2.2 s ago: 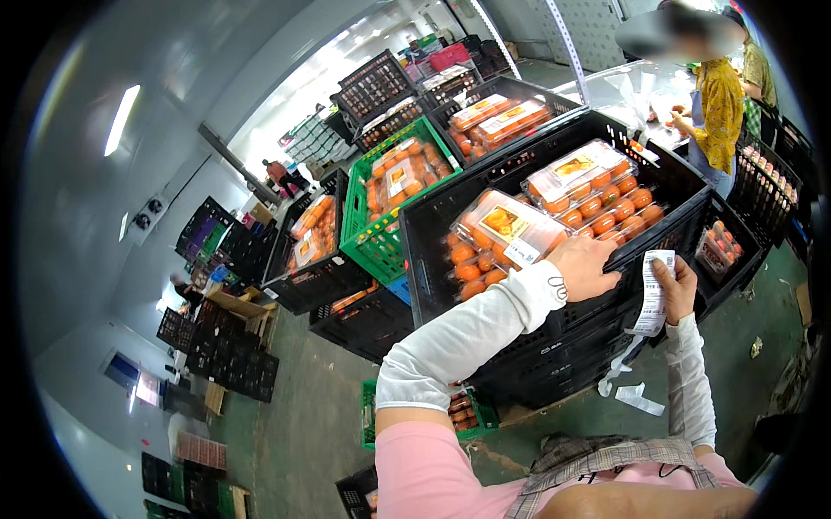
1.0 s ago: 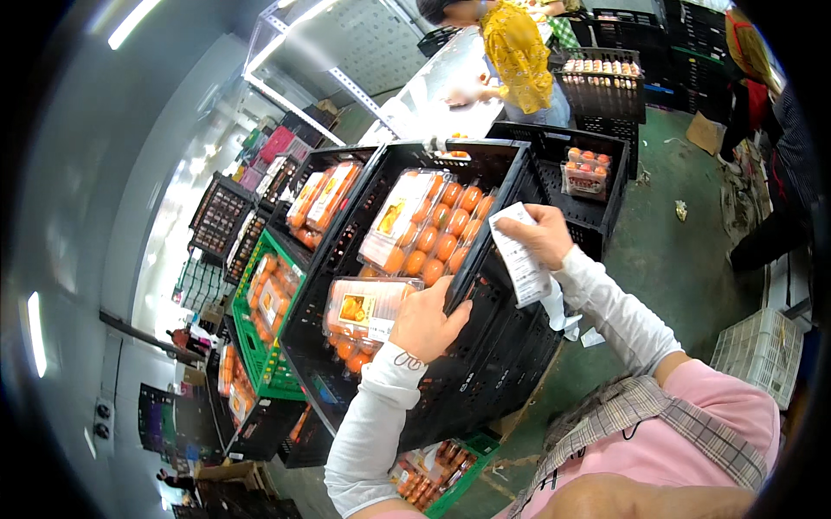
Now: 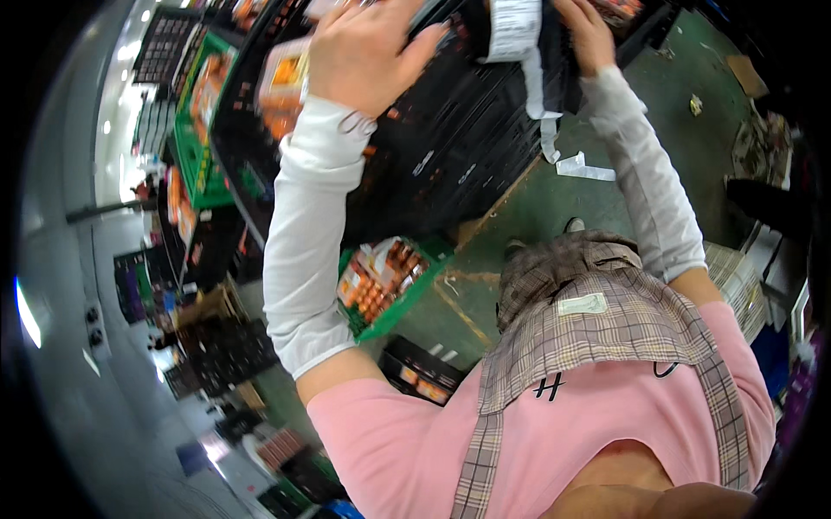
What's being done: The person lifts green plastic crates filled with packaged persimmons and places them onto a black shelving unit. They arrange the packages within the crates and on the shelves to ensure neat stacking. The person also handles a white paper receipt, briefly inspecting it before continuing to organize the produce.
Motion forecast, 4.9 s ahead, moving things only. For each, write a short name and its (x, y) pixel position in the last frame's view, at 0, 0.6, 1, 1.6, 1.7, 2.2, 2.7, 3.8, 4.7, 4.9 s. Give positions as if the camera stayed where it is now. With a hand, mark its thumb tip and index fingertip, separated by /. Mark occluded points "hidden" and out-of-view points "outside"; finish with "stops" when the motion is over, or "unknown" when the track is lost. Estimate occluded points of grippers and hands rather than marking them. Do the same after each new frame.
green crate of packaged persimmons: (383, 282) (383, 282) (383, 282) (387, 270) (391, 271) (409, 294) (408, 322) (360, 293) (339, 300) (339, 300)
left hand: (440, 28)/outside (319, 504)/(311, 475) (289, 474)/(289, 454) (351, 314)/(342, 316) (356, 310)/(350, 314) (376, 335)/(379, 336) (390, 374)/(392, 376) (338, 331)/(337, 328) (262, 282)/(250, 273) (226, 297)/(211, 286)
right hand: (560, 1)/outside (505, 263)/(508, 255) (463, 284)/(469, 275) (432, 217)/(445, 198) (428, 215)/(438, 201) (450, 230)/(459, 233) (433, 259)/(449, 244) (381, 244)/(396, 229) (146, 276)/(128, 234) (213, 244)/(183, 212)

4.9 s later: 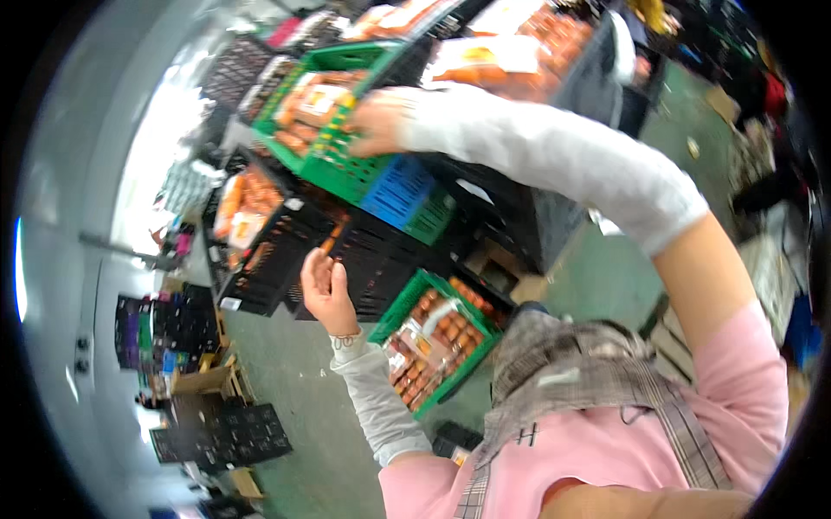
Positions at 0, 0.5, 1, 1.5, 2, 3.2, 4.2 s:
green crate of packaged persimmons: (428, 344) (428, 344) (428, 344) (428, 344) (428, 344) (428, 344) (395, 384)
clear labeled persimmon package: (321, 104) (321, 104) (321, 104) (327, 106) (333, 100) (381, 472) (346, 429)
left hand: (340, 264)/(322, 249) (363, 206)/(342, 193) (290, 140)/(294, 143) (318, 122)/(320, 129) (332, 103)/(335, 112) (395, 471)/(384, 466) (357, 433)/(361, 421)
right hand: (383, 168)/(354, 133) (457, 159)/(430, 112) (451, 178)/(422, 121) (460, 171)/(434, 118) (459, 166)/(432, 116) (436, 450)/(435, 434) (465, 334)/(472, 315)

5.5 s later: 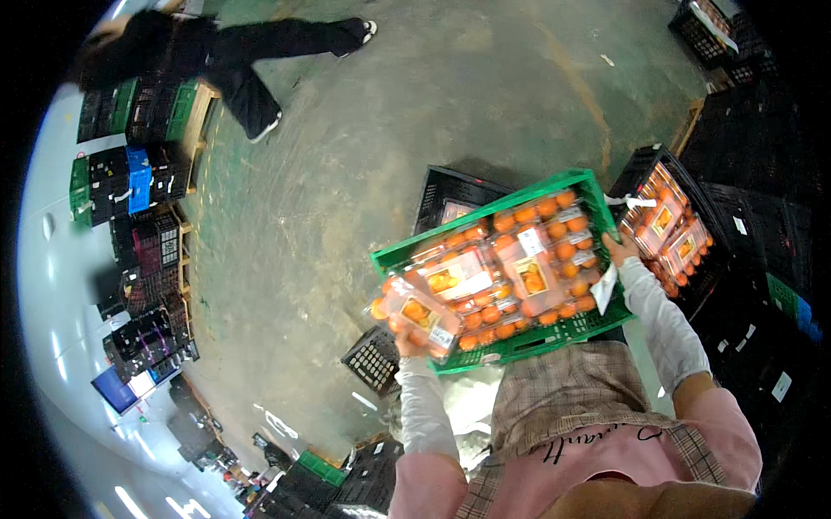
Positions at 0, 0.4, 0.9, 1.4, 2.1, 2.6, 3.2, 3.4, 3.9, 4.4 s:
green crate of packaged persimmons: (500, 275) (486, 254) (494, 250) (708, 377) stops
clear labeled persimmon package: (418, 315) (417, 295) (470, 280) (572, 338) stops
left hand: (405, 332)/(407, 324) (409, 303)/(407, 294) (437, 298)/(433, 293) (683, 154)/(685, 130) unknown
right hand: (600, 237)/(606, 233) (569, 226)/(577, 227) (622, 276)/(635, 257) (779, 374)/(785, 374) unknown

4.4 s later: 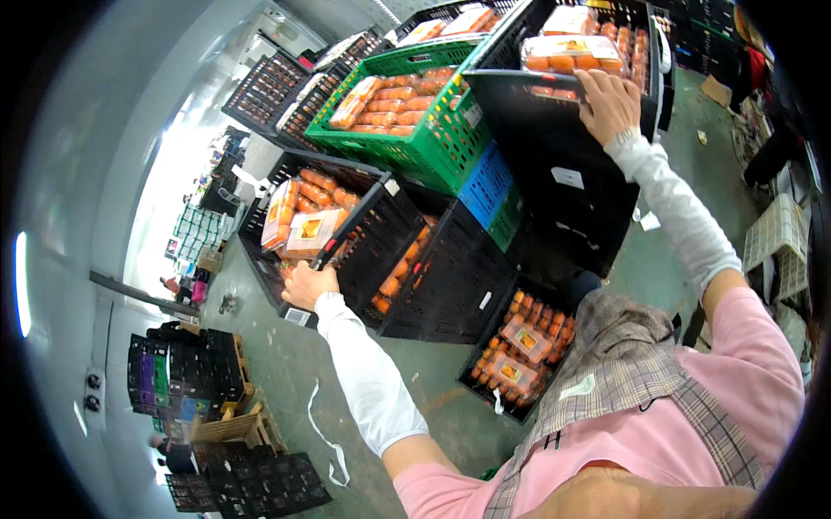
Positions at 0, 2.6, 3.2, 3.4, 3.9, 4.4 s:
green crate of packaged persimmons: (400, 110) (400, 110) (400, 139) (406, 133) (400, 127) (399, 104)
left hand: (322, 265)/(308, 272) (311, 334)/(301, 329) (308, 382)/(297, 393) (311, 386)/(298, 398) (323, 416)/(306, 421) (284, 150)/(286, 140)

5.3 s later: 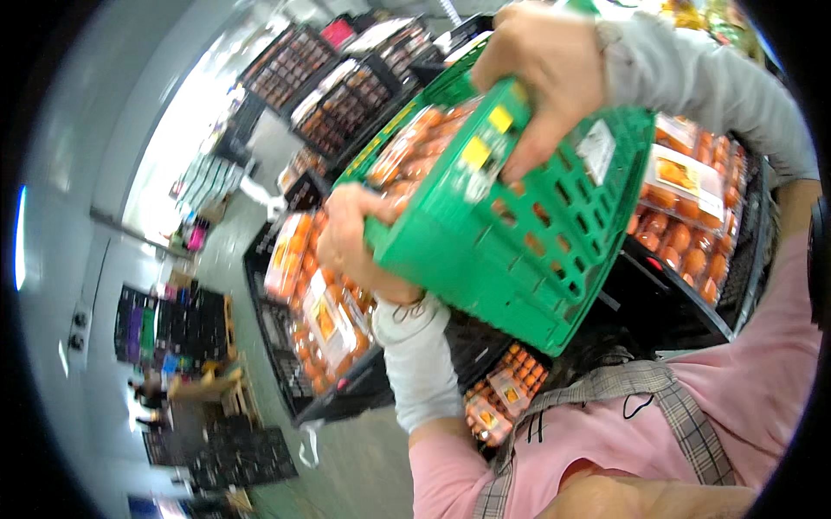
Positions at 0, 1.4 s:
green crate of packaged persimmons: (493, 188) (497, 147)
left hand: (406, 190)/(382, 216) (287, 192)/(310, 171)
right hand: (510, 179)/(520, 115) (580, 272)/(592, 179)

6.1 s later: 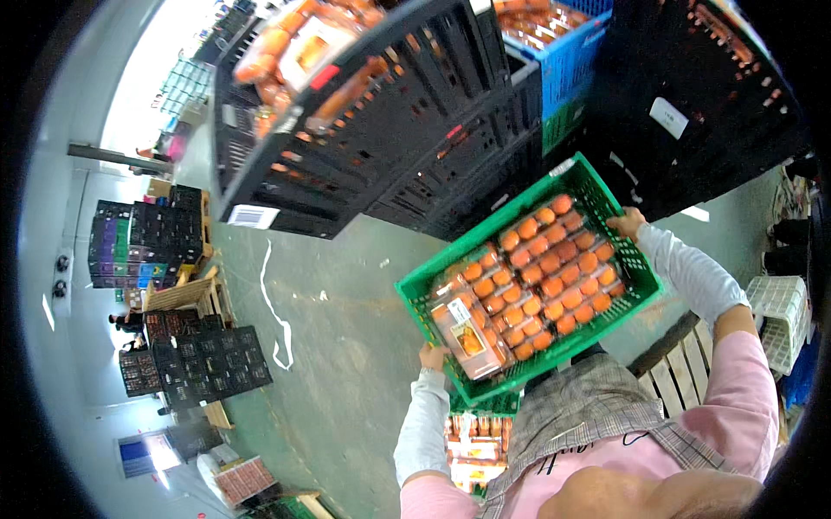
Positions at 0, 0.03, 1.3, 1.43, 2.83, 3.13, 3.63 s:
green crate of packaged persimmons: (528, 279) (528, 279) (571, 274) stops

